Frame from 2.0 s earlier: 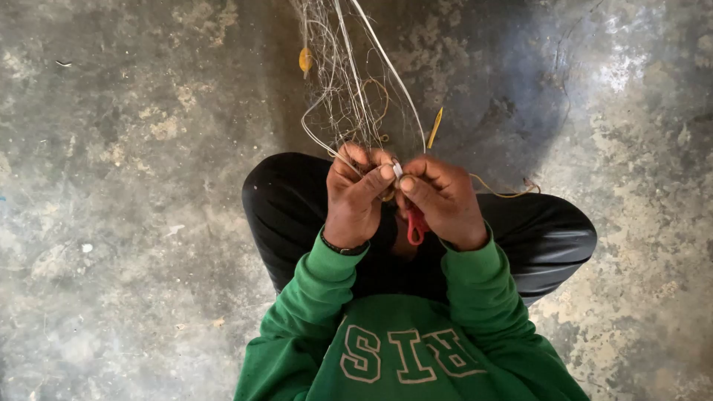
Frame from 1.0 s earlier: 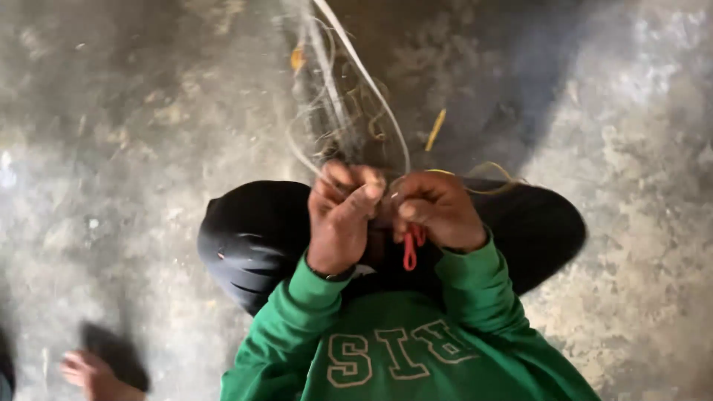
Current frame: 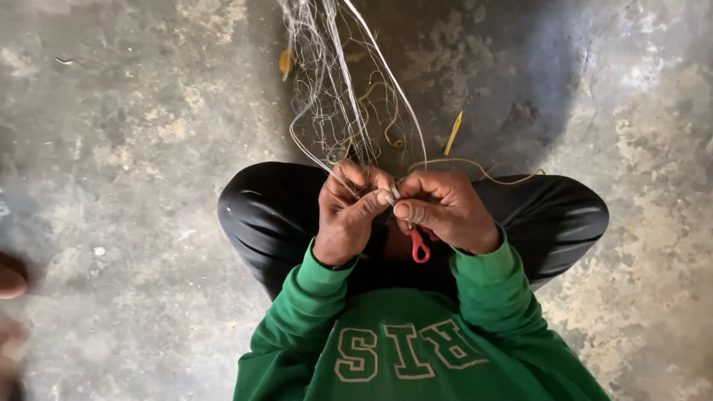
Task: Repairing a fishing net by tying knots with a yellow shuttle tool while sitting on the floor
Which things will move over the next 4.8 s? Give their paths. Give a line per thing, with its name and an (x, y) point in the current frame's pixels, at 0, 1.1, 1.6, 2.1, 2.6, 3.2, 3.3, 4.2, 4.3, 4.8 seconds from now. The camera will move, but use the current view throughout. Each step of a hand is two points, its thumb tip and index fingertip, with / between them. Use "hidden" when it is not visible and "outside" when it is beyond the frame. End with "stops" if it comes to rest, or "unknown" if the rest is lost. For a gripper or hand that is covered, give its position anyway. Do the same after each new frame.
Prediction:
white fishing net with yellow floats: (348, 102) (372, 124) (386, 112) (383, 114) (380, 114) (376, 108) (376, 109) (371, 109) (373, 109) (378, 110)
red-handled scissors: (411, 228) (483, 219) (489, 226) (483, 227) (478, 228) (470, 232) (470, 231) (472, 225) stops
left hand: (391, 195)/(364, 188) (363, 185)/(353, 187) (351, 189)/(339, 189) (347, 195)/(337, 192) (354, 188)/(343, 182) (362, 192)/(345, 171) (362, 190)/(345, 171) (356, 177)/(335, 178) (357, 178)/(337, 177) (382, 188)/(364, 185)
right hand: (396, 207)/(399, 210) (509, 188)/(496, 193) (515, 206)/(499, 208) (508, 210)/(491, 211) (502, 210)/(486, 213) (493, 215)/(477, 217) (492, 213)/(475, 216) (496, 206)/(480, 208) stops

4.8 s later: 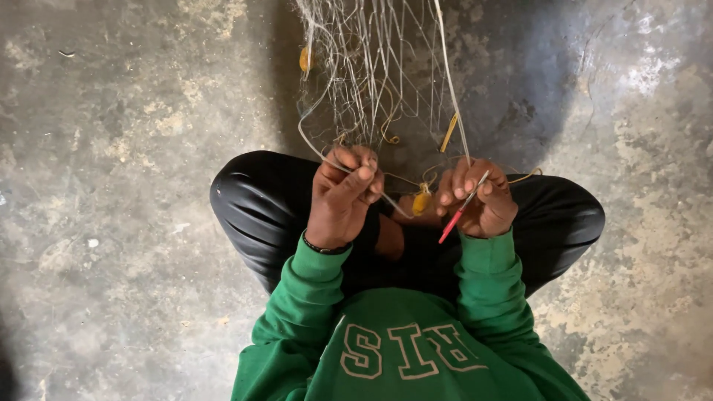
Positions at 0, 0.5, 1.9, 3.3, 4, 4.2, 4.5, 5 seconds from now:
white fishing net with yellow floats: (368, 91) (367, 92) (369, 114) (349, 88) (332, 88) (341, 83) (345, 95) (326, 84)
left hand: (371, 170)/(352, 167) (352, 167)/(333, 167) (409, 189)/(389, 179) (371, 177)/(362, 164) (361, 200)/(355, 198) (363, 196)/(357, 191) (363, 202)/(359, 200) (356, 202)/(359, 195)
right hand: (485, 187)/(472, 191) (494, 185)/(479, 189) (413, 218)/(424, 219) (387, 228)/(407, 239) (411, 222)/(421, 224) (369, 215)/(372, 213) (421, 237)/(431, 233) (416, 230)/(422, 229)

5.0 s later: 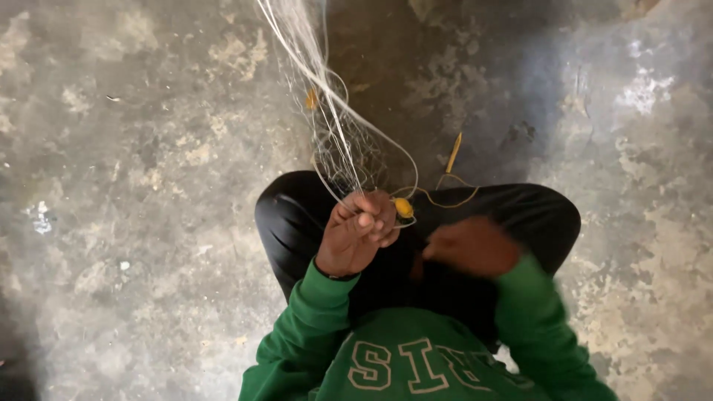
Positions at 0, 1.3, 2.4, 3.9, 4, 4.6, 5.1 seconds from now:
white fishing net with yellow floats: (345, 117) (380, 100) (385, 108) (352, 112) (348, 114) (347, 112) (341, 112)
red-handled scissors: hidden (474, 174) (473, 187) hidden (466, 150) stops
yellow netting shuttle: (453, 153) (453, 153) hidden (463, 128) (457, 133) (418, 167) (391, 150)
left hand: (369, 218)/(372, 211) (371, 165)/(371, 165) (391, 177)/(375, 167) (395, 196)/(364, 179) (396, 196)/(364, 179) (387, 188)/(361, 172) (388, 193)/(361, 173)
right hand: (425, 248)/(431, 248) (471, 149)/(463, 158) (464, 161)/(460, 171) (454, 135)/(467, 138) (455, 129)/(457, 122) (419, 161)/(409, 154) (383, 155)/(381, 146)

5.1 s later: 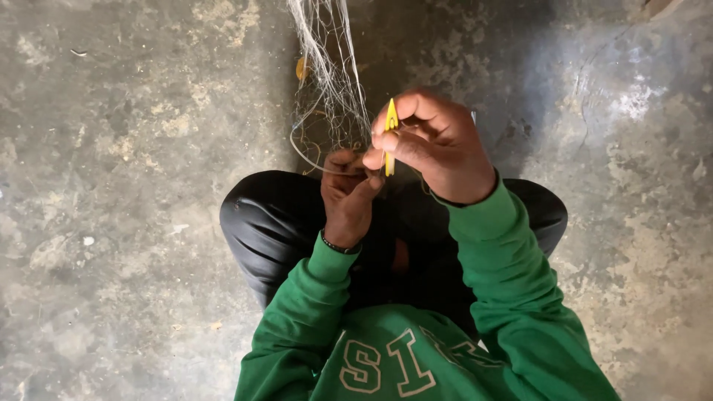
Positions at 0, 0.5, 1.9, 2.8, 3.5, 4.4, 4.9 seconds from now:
white fishing net with yellow floats: (332, 89) (331, 94) (329, 100) (317, 102) (329, 102) stops
yellow netting shuttle: (390, 137) (397, 139) (399, 165) (424, 158) (373, 187) (397, 177) (398, 183)
left hand: (380, 182)/(352, 158) (384, 185)/(352, 156) (364, 173)/(346, 162) (365, 185)/(337, 185) (382, 192)/(355, 190) (373, 185)/(346, 182) (379, 184)/(352, 182)
right hand: (381, 143)/(379, 132) (388, 141)/(392, 134) (405, 173)/(396, 163) (427, 167)/(424, 149) (379, 198)/(372, 165) (408, 168)/(403, 170) (397, 186)/(393, 170)

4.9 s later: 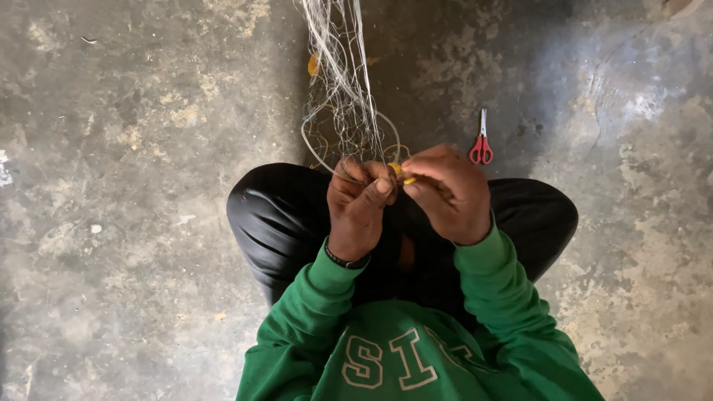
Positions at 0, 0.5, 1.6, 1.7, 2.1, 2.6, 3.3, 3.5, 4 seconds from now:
yellow netting shuttle: (411, 179) (530, 246) (396, 182) (385, 188) (448, 177) (409, 176) (401, 170) (403, 171) (423, 182)
right hand: (409, 182)/(406, 165) (508, 257)/(491, 243) (401, 188)/(395, 165) (389, 194)/(381, 167) (448, 195)/(438, 177) (414, 167)/(410, 164) (408, 167)/(408, 151) (412, 167)/(411, 153) (424, 188)/(411, 175)

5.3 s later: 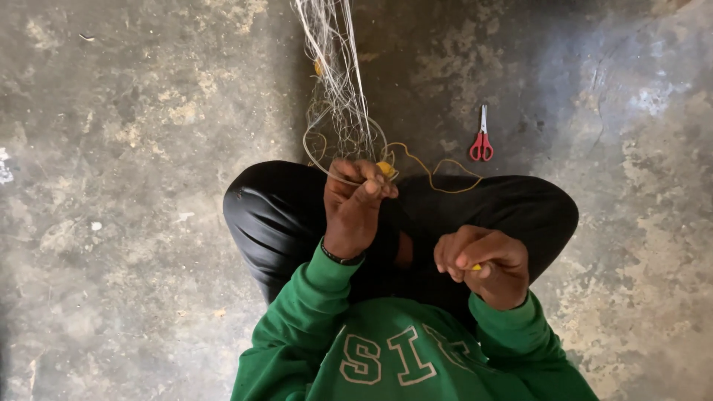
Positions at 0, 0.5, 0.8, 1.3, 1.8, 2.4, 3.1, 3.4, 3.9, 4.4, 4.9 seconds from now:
white fishing net with yellow floats: (343, 95) (344, 95) (337, 99) (329, 104) (338, 106) (353, 103) (340, 103) (355, 101) (369, 97) (351, 98) (338, 102)
yellow netting shuttle: (476, 267) (542, 262) (435, 282) (402, 192) (386, 197) (379, 211) (608, 244) (441, 153) (487, 200) (445, 210) (430, 215)
left hand: (375, 182)/(354, 173) (382, 195)/(357, 173) (400, 210)/(359, 179) (378, 235)/(350, 189) (387, 225)/(359, 194) (365, 195)/(378, 195) (360, 194)/(353, 197) (356, 198)/(355, 192) (351, 188)/(341, 179) (307, 197)/(320, 187) (290, 210)/(323, 197)
right hand: (480, 267)/(457, 266) (541, 263)/(521, 262) (441, 288)/(426, 286) (410, 200)/(403, 186) (391, 198)/(388, 192) (381, 217)/(375, 203) (664, 291)/(643, 227) (451, 137)/(452, 135) (508, 188)/(498, 185) (460, 199)/(451, 196) (444, 200)/(436, 199)

